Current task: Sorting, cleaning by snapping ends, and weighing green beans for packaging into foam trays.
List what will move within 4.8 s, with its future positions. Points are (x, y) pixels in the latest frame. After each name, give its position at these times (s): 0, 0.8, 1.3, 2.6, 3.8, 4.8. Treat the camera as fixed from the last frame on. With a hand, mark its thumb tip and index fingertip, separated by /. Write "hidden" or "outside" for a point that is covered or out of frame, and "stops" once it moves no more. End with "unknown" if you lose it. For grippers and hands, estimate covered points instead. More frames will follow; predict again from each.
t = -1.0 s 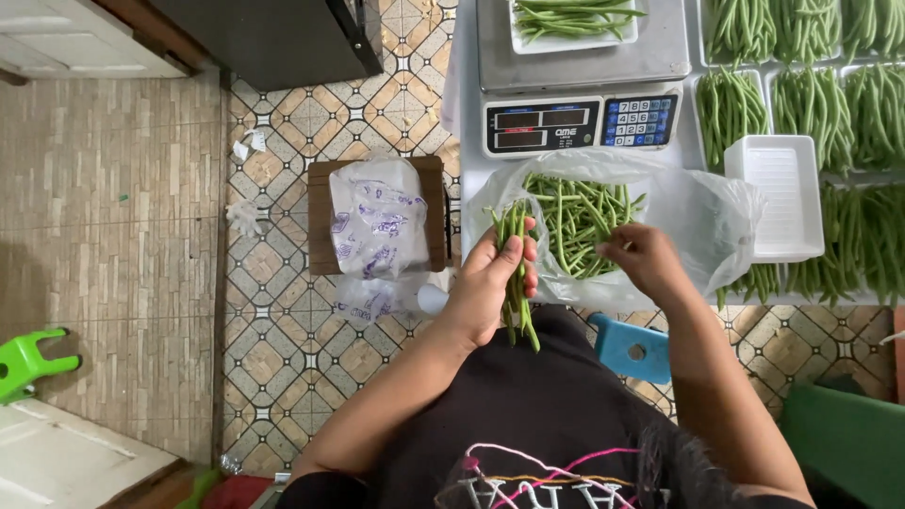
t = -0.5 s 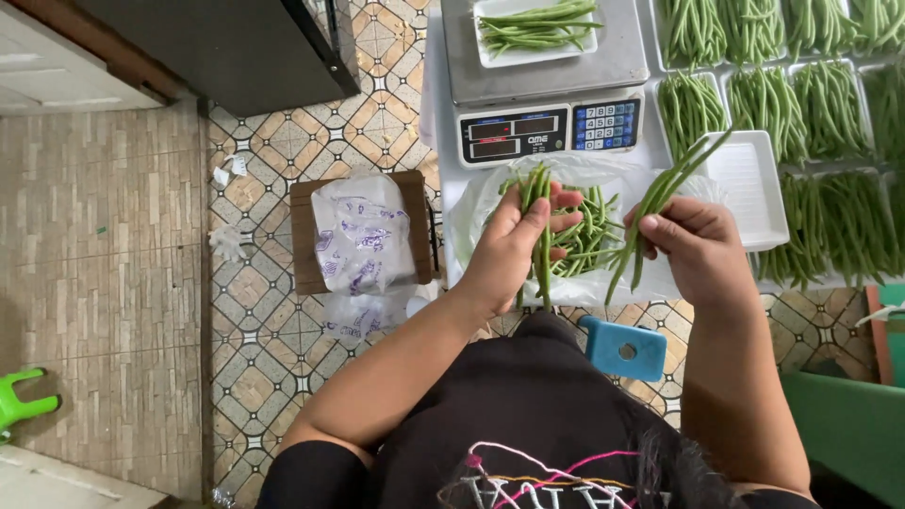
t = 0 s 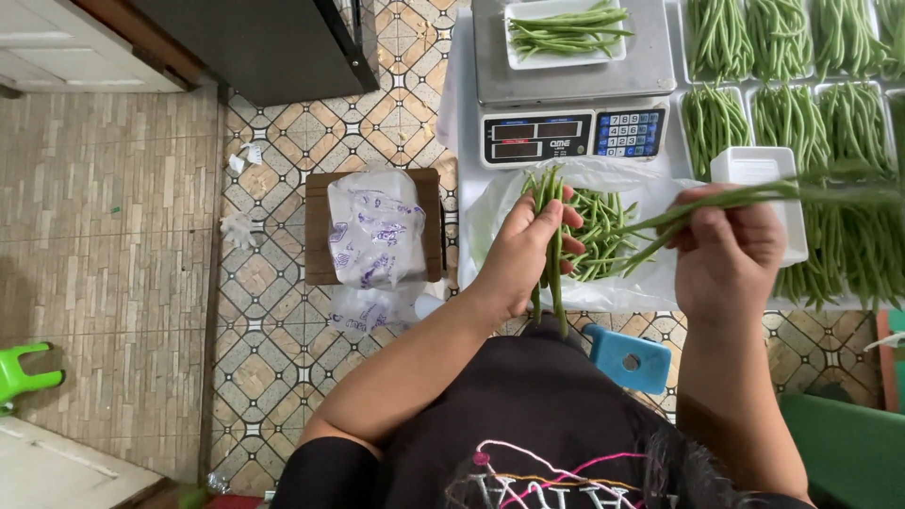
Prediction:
bunch of green beans: (549, 233) (523, 215) (551, 225) (552, 223) (568, 213) (566, 16)
few long green beans: (721, 202) (669, 232) (582, 248) hidden hidden hidden
left hand: (557, 204)/(574, 196) (509, 163)/(525, 159) (556, 200)/(563, 185) (555, 210)/(564, 202) (573, 217)/(579, 210) (553, 30)/outside
right hand: (694, 213)/(685, 202) (645, 239)/(645, 220) (580, 262)/(580, 248) (572, 254)/(573, 237) (569, 259)/(574, 211) (577, 32)/(578, 17)

